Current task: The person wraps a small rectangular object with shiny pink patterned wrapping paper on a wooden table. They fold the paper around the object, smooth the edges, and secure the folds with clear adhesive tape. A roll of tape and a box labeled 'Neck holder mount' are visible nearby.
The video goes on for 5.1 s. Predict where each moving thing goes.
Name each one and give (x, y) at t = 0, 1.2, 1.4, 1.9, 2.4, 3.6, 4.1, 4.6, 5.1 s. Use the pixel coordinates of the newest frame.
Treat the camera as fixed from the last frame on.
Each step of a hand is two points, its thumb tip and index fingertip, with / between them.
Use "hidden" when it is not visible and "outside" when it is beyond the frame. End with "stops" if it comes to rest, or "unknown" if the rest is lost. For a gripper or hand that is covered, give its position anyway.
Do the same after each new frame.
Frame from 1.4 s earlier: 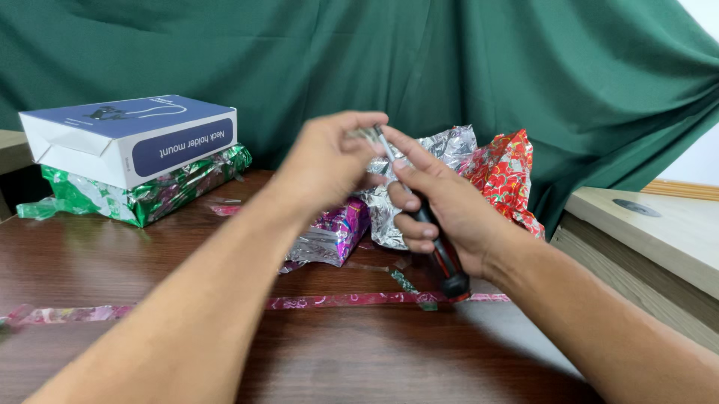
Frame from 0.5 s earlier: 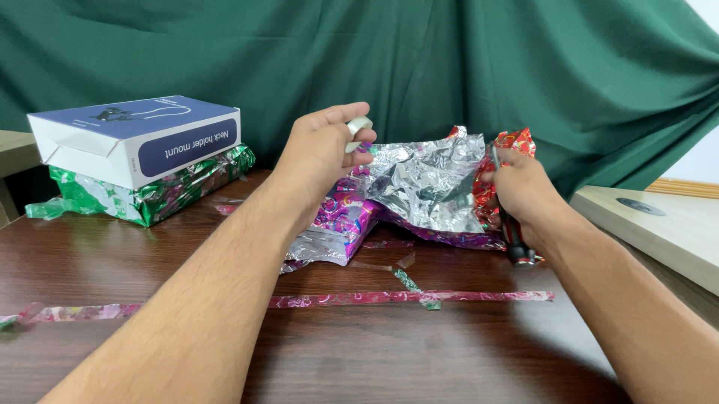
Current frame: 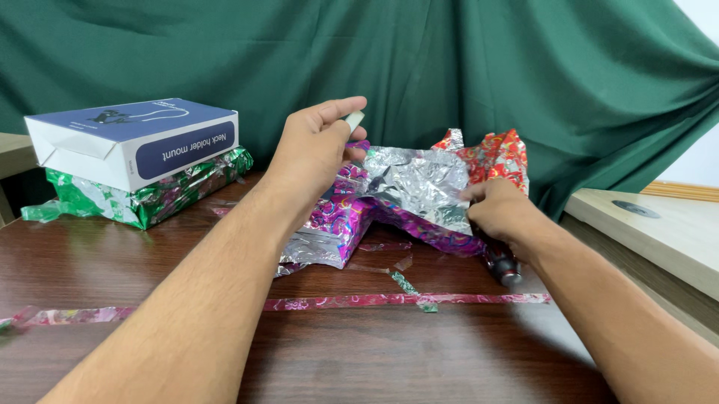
pink foil-wrapped package: (343, 213) (337, 192) (339, 194) (326, 195) (326, 198) (322, 178) (323, 178) (322, 178) (315, 181)
black and red screwdriver: (497, 254) (459, 238) (445, 236) (451, 252) stops
roll of clear tape: (353, 121) (319, 118) (313, 118) hidden hidden hidden hidden hidden hidden
short pink-tinted tape strip: (384, 246) (384, 246) (384, 246) (384, 246) (384, 246) (384, 246) (384, 246) (382, 245) (380, 218)
left hand: (349, 124)/(365, 102) (312, 112)/(311, 121) (350, 96)/(321, 116) (298, 102)/(291, 119) (299, 167)/(287, 158) (295, 152)/(238, 123) (301, 138)/(251, 99) (295, 151)/(242, 121) (283, 156)/(224, 127)
right hand: (469, 216)/(458, 200) (439, 203)/(453, 153) (431, 205)/(438, 156) (442, 181)/(442, 136) (413, 211)/(423, 201) (406, 230)/(398, 215) (408, 236)/(395, 214) (405, 233)/(398, 195) (407, 192)/(408, 161)

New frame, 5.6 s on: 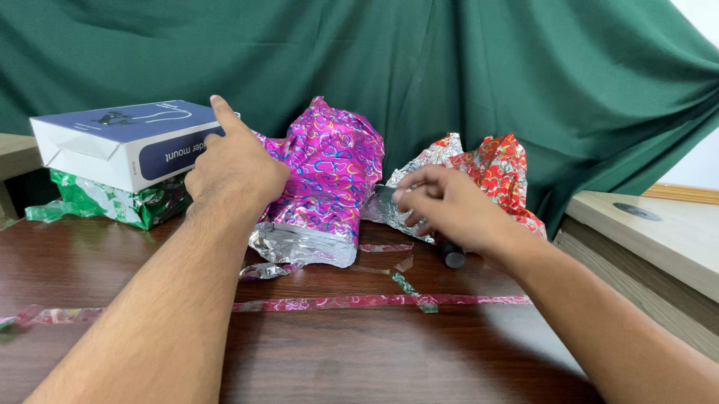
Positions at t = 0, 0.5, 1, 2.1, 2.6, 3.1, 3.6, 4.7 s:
pink foil-wrapped package: (318, 185) (322, 185) (332, 146) (319, 152) (320, 157) (339, 190) (353, 216) (353, 216)
short pink-tinted tape strip: (385, 248) (385, 248) (385, 248) (354, 228) (428, 139) (463, 124) (447, 146) (403, 135)
left hand: (282, 173)/(207, 95) (273, 152)/(260, 98) (375, 224)/(385, 192) (339, 169)/(279, 145) (343, 173)/(286, 152) (336, 177)/(312, 171) (431, 125)/(429, 97) (417, 124)/(421, 132)
right hand: (398, 200)/(400, 197) (413, 226)/(405, 214) (419, 235)/(405, 219) (405, 192)/(400, 167) (452, 140)/(462, 111) (482, 129)/(493, 109) (470, 146)/(460, 117) (413, 161)/(409, 150)

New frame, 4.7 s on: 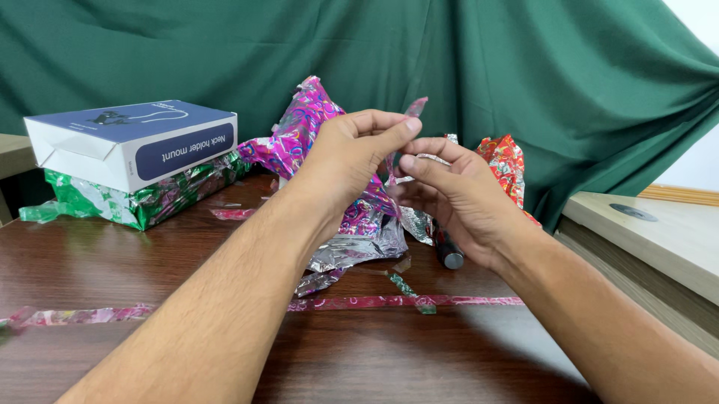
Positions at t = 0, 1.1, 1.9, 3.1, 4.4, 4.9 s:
pink foil-wrapped package: (354, 213) (354, 213) (354, 213) (354, 213) (354, 213) (328, 186)
short pink-tinted tape strip: (400, 135) (433, 124) (402, 163) (410, 151) (327, 191) (342, 203)
left hand: (413, 124)/(417, 132) (410, 102)/(437, 128) (392, 154)/(395, 154) (403, 144)/(401, 153) (300, 175)/(295, 188) (306, 170)/(274, 195)
right hand: (409, 161)/(405, 150) (441, 141)/(426, 132) (411, 166)/(408, 156) (434, 164)/(424, 155) (359, 201)/(348, 199) (361, 206)/(355, 200)

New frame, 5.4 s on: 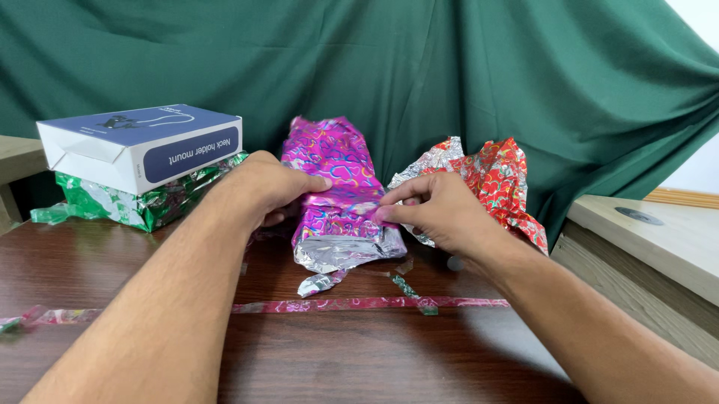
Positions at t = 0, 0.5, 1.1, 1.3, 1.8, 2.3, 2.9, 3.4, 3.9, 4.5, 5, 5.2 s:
roll of clear tape: hidden (297, 218) (318, 233) (320, 233) (319, 238) (281, 232) (232, 223) stops
short pink-tinted tape strip: (365, 209) (392, 195) (389, 179) (382, 177) (365, 207) (367, 207) (367, 207) (367, 215) (370, 217) (350, 211) (359, 299) (355, 280)
left hand: (329, 186)/(296, 201) (318, 188)/(308, 187) (334, 190)/(325, 197) (341, 189)/(334, 202) (339, 222)/(325, 203) (278, 215)/(261, 177) (264, 198)/(258, 195) (313, 172)/(301, 177) (280, 186)/(278, 178) (296, 189)/(297, 164) (297, 181)/(303, 162) (298, 180)/(301, 155)
right hand: (379, 217)/(380, 213) (399, 193)/(399, 186) (408, 167)/(410, 152) (394, 170)/(397, 153) (367, 202)/(366, 183) (370, 201)/(369, 184) (369, 202)/(370, 184) (372, 209)/(368, 193) (371, 213)/(368, 196) (350, 211)/(350, 200) (321, 261)/(304, 253) (331, 223)/(311, 229)

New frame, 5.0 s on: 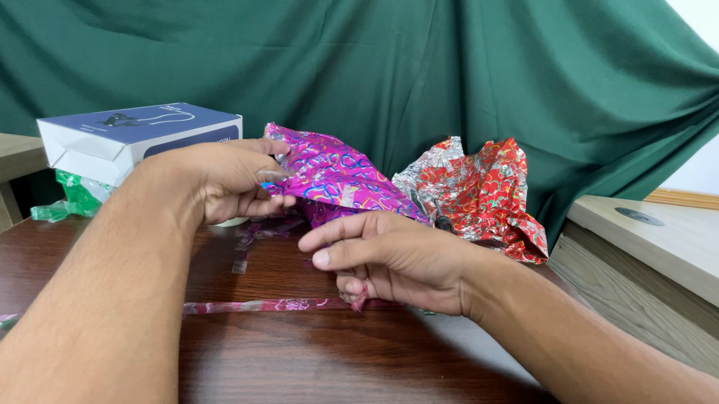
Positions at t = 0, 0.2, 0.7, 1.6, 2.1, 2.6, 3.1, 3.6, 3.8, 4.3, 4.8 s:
pink foil-wrapped package: (343, 189) (346, 188) (348, 190) (343, 196) (339, 198) (337, 194) (344, 198) (340, 197) (345, 198) (366, 196) (369, 197)
short pink-tinted tape strip: (359, 295) (357, 276) (360, 255) (396, 249) (415, 245) hidden hidden hidden hidden hidden hidden
left hand: (299, 178)/(305, 159) (300, 177)/(303, 152) (308, 190)/(306, 145) (296, 208)/(293, 166) (288, 232)/(299, 182) (290, 208)/(280, 151) (335, 182)/(347, 175) (311, 216)/(336, 176) (325, 227)/(335, 178) (361, 224)/(353, 182) (359, 228)/(372, 163)
right hand: (322, 257)/(305, 250) (332, 219)/(312, 225) (341, 210)/(350, 218) (328, 234)/(335, 245) (364, 191)/(358, 175) (368, 237)/(347, 208) (379, 230)/(353, 205) (377, 234)/(350, 208) (388, 225)/(360, 208) (422, 191)/(408, 179) (431, 155)/(425, 147)

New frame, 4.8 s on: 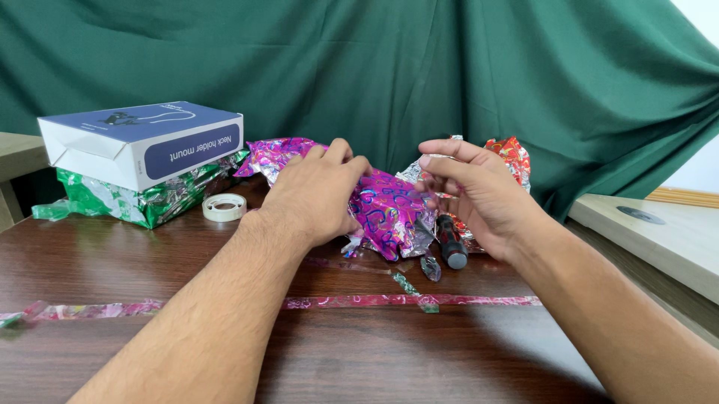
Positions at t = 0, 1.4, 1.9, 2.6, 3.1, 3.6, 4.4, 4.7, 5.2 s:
pink foil-wrapped package: (365, 200) (378, 195) (389, 203) (372, 202) (367, 198) (364, 196) (378, 184) (380, 182) (375, 191)
left hand: (355, 231)/(368, 166) (387, 221)/(375, 193) (380, 184)/(367, 189) (351, 226)/(371, 193) (355, 222)/(370, 194) (361, 210)/(367, 191) (370, 218)/(402, 143) (377, 194)/(386, 154) (373, 190)/(375, 170)
right hand: (427, 159)/(421, 151) (431, 192)/(434, 184) (422, 236)/(416, 194) (409, 187)/(425, 180) (374, 215)/(423, 190) (368, 212)/(428, 193) (418, 158)/(414, 198) (425, 151)/(420, 185) (421, 160)/(426, 198)

